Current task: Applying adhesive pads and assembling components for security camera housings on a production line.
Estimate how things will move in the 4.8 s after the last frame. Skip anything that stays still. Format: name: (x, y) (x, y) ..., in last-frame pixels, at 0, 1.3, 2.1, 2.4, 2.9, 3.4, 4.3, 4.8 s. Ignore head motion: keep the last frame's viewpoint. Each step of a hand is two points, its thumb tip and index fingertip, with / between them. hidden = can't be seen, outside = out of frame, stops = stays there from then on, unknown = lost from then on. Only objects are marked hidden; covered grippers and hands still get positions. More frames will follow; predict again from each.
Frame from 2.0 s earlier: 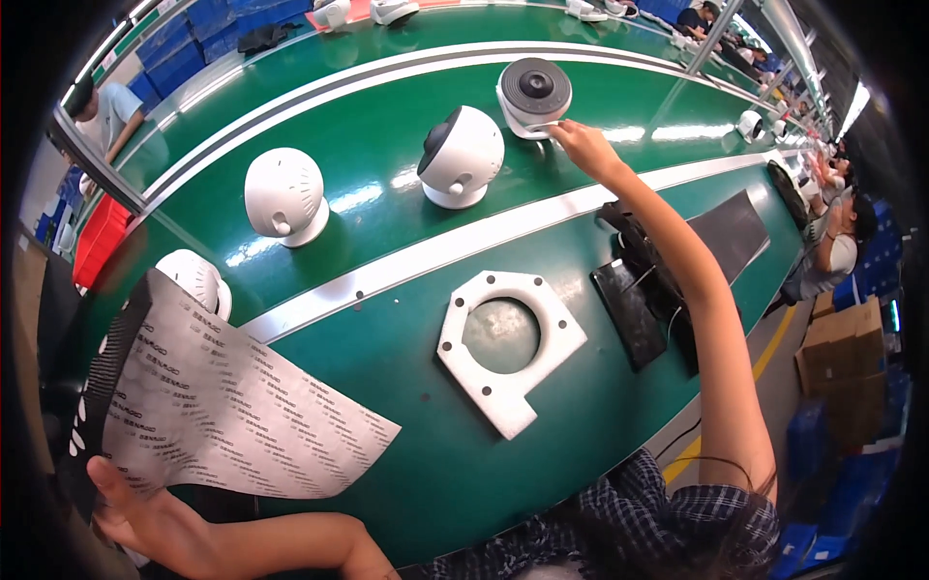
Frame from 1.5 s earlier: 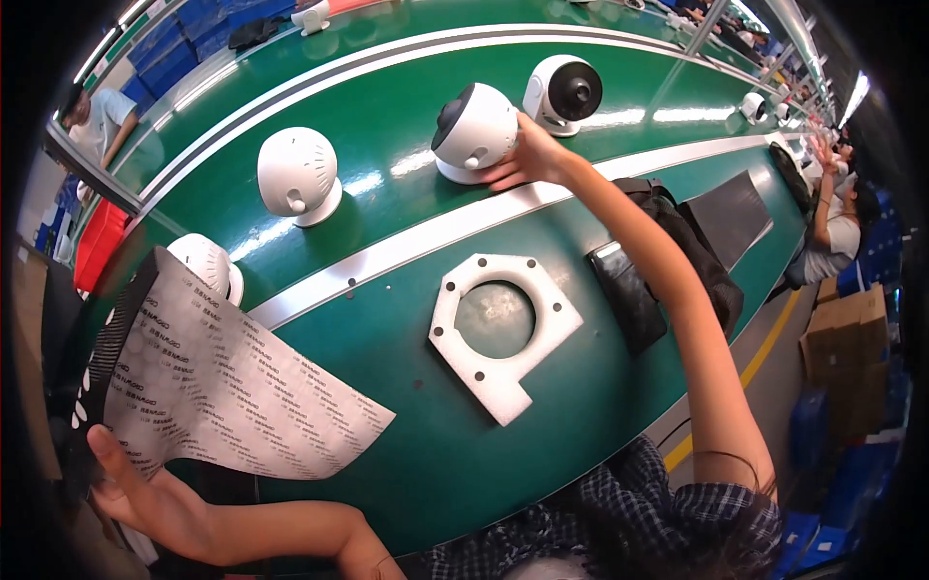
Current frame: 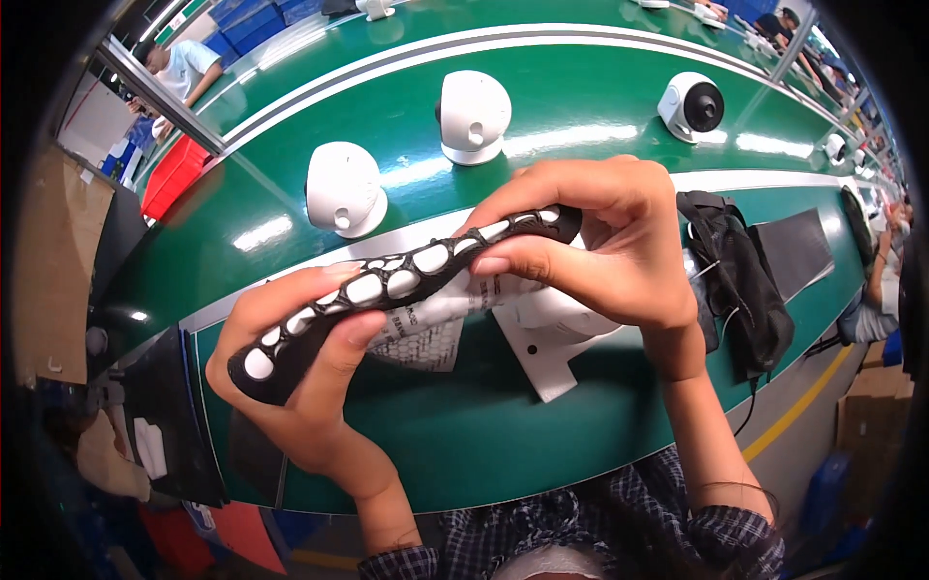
black adhesive pad sheet with white printed backing: (406, 290) (376, 332) (463, 334) (468, 307) (453, 312) (464, 392) (426, 354) (473, 365)
left hand: (372, 320)/(322, 276) (264, 370)/(232, 319) (392, 291)/(370, 277) (400, 250)/(382, 244) (417, 261)/(397, 248) (412, 293)/(393, 280) (392, 306)/(344, 255) (373, 292)/(358, 286)
right hand: (492, 269)/(472, 223) (482, 324)/(495, 201) (515, 265)/(502, 206) (512, 222)/(520, 200) (499, 241)/(480, 196) (371, 335)/(249, 245) (371, 367)/(241, 353) (352, 226)/(311, 36)

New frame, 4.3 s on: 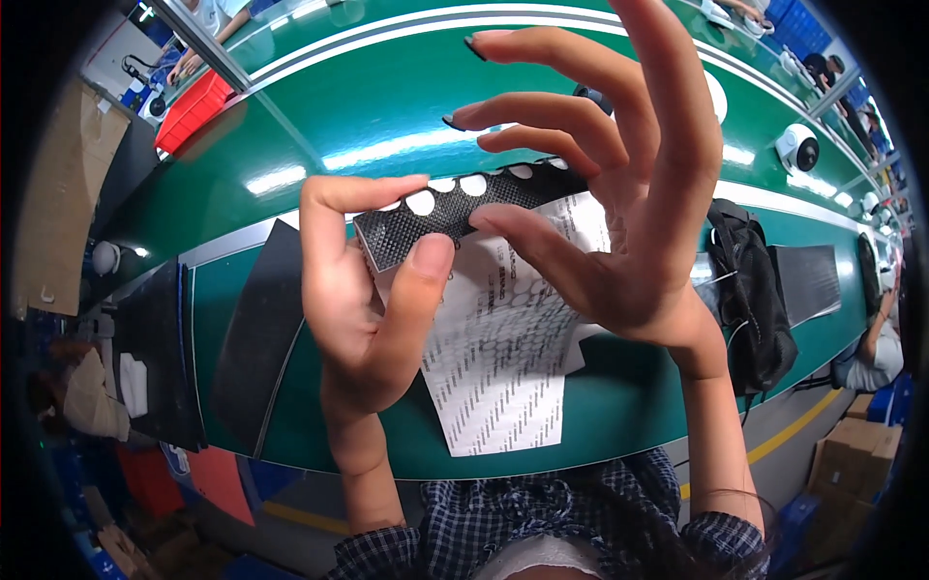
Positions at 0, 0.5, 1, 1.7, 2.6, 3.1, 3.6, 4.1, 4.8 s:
black adhesive pad sheet with white printed backing: (486, 297) (531, 318) (441, 265) (327, 251) (322, 265) (328, 263) (334, 262) (328, 268) (333, 278)
left hand: (442, 244)/(395, 181) (416, 229)/(400, 219) (277, 206)/(270, 178) (144, 257)/(158, 233) (142, 266)/(154, 246) unknown
right hand: (413, 306)/(299, 219) (423, 140)/outside (657, 176)/(704, 44) (619, 218)/(572, 145) (656, 215)/(656, 140) (650, 221)/(642, 147) (639, 284)/(654, 206) (665, 290)/(686, 236) (667, 326)/(681, 292)

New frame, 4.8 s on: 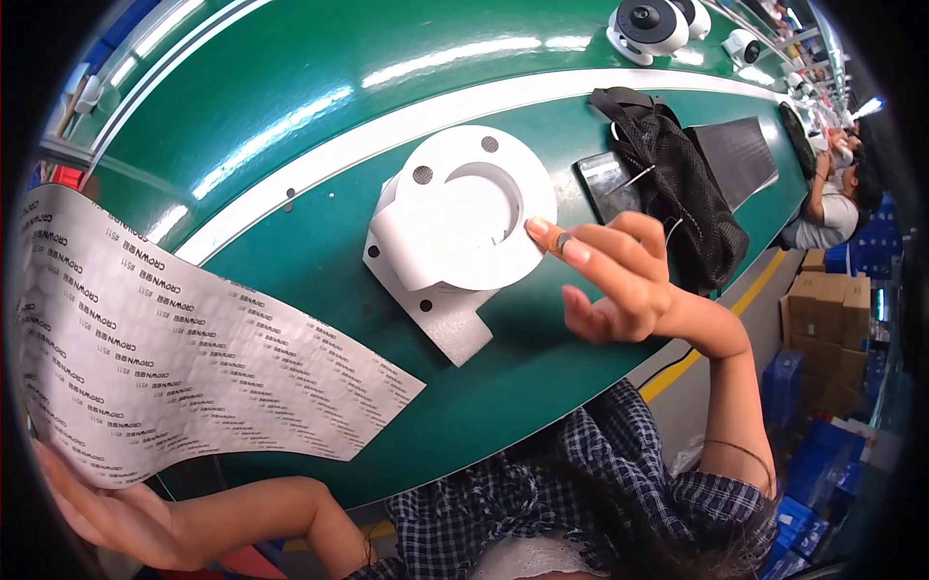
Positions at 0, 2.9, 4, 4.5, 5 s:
black adhesive pad sheet with white printed backing: (181, 355) hidden hidden (179, 343) (295, 439)
right hand: (574, 265)/(577, 225) (480, 191)/(425, 164) (446, 165)/(451, 156) (472, 224)/(443, 178) (269, 170)/(228, 166)

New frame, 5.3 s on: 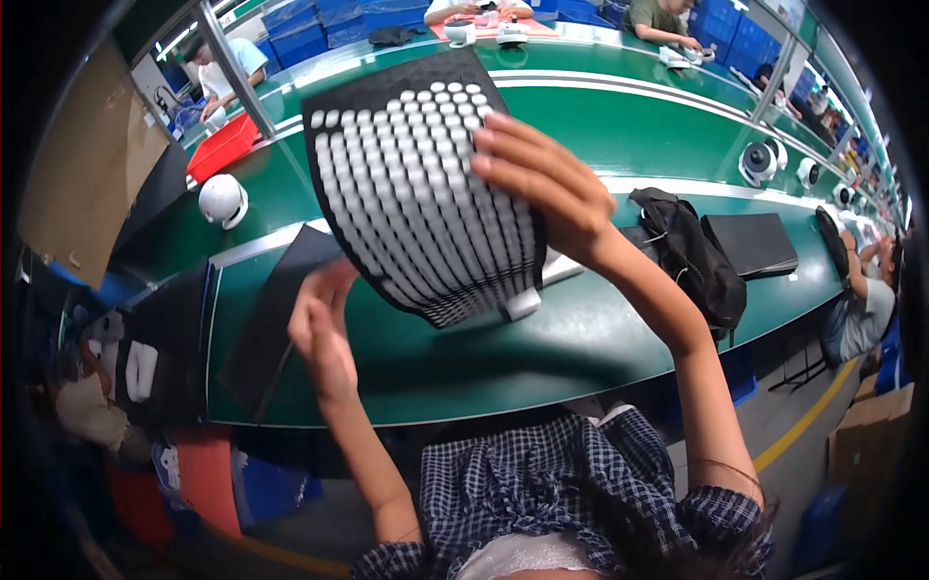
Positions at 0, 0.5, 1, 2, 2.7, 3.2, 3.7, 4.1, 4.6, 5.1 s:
white dome security camera: (536, 213) (536, 213) (536, 213) (540, 231) (551, 132) (578, 106) stops
white dome security camera: (222, 200) (222, 200) (222, 200) (222, 200) (222, 200) (222, 200) (222, 200) (222, 200) (222, 200) (406, 110)
black adhesive pad sheet with white printed backing: (428, 196) (372, 183) (433, 291) (382, 254) (376, 186) (432, 157) (462, 176) (437, 167) (236, 257) (247, 261)
left hand: (302, 316)/(333, 270) (332, 155)/(337, 136) (346, 235)/(350, 225) (348, 262)/(336, 243) (359, 192)/(345, 175) (406, 174)/(380, 151) (445, 176)/(417, 139) (403, 172)/(379, 144) (143, 265)/(135, 267) (146, 267)/(156, 275)
right hand: (502, 183)/(477, 160) (517, 90)/(497, 42) (472, 227)/(453, 239) (547, 214)/(545, 199) (556, 172)/(557, 168) (485, 170)/(477, 109) (508, 179)/(495, 139) (471, 151)/(464, 133) (387, 146)/(364, 179) (458, 86)/(422, 103)

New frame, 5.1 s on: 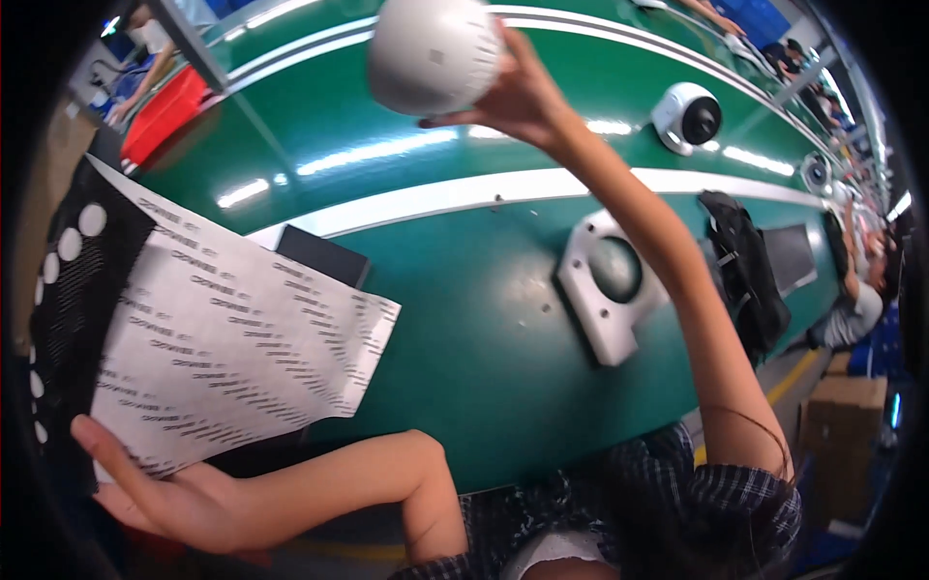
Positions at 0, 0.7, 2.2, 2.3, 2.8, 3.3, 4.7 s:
white dome security camera: (433, 55) (591, 254) (594, 311) stops
black adhesive pad sheet with white printed backing: (203, 326) (223, 217) (354, 174) (335, 172) (347, 178) (359, 203) (397, 178)
left hand: (84, 423)/(97, 396) (93, 234)/(86, 192) (274, 210)/(216, 159) (270, 202)/(219, 152) (281, 196)/(232, 161) (302, 217)/(252, 196) (344, 198)/(305, 179)
right hand: (507, 24)/(435, 37) (608, 317)/(585, 268) (525, 100)/(511, 25) (540, 85)/(523, 32) (537, 108)/(536, 48) (535, 122)/(529, 65) (548, 139)/outside

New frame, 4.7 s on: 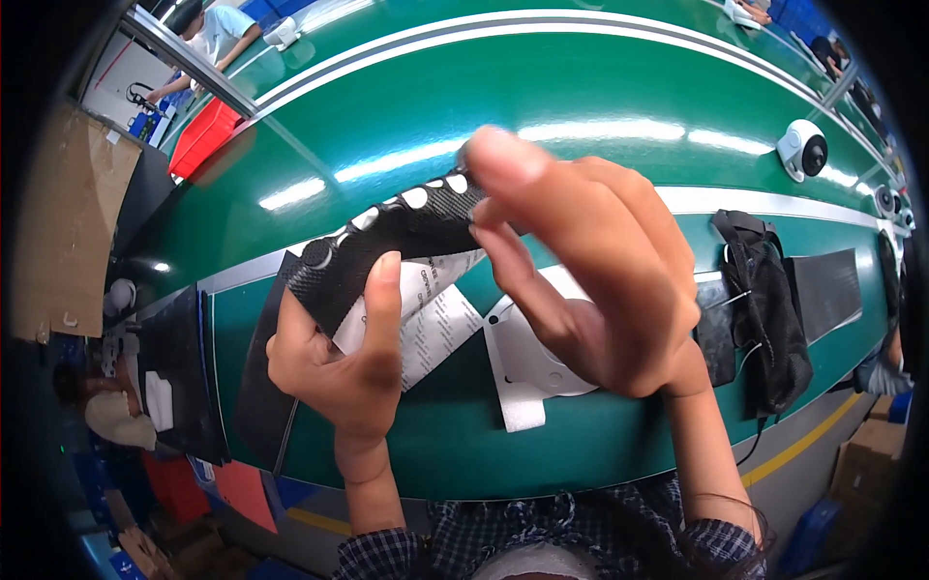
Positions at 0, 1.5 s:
black adhesive pad sheet with white printed backing: (404, 261) (465, 277)
left hand: (384, 259)/(358, 246) (432, 299)/(438, 262)

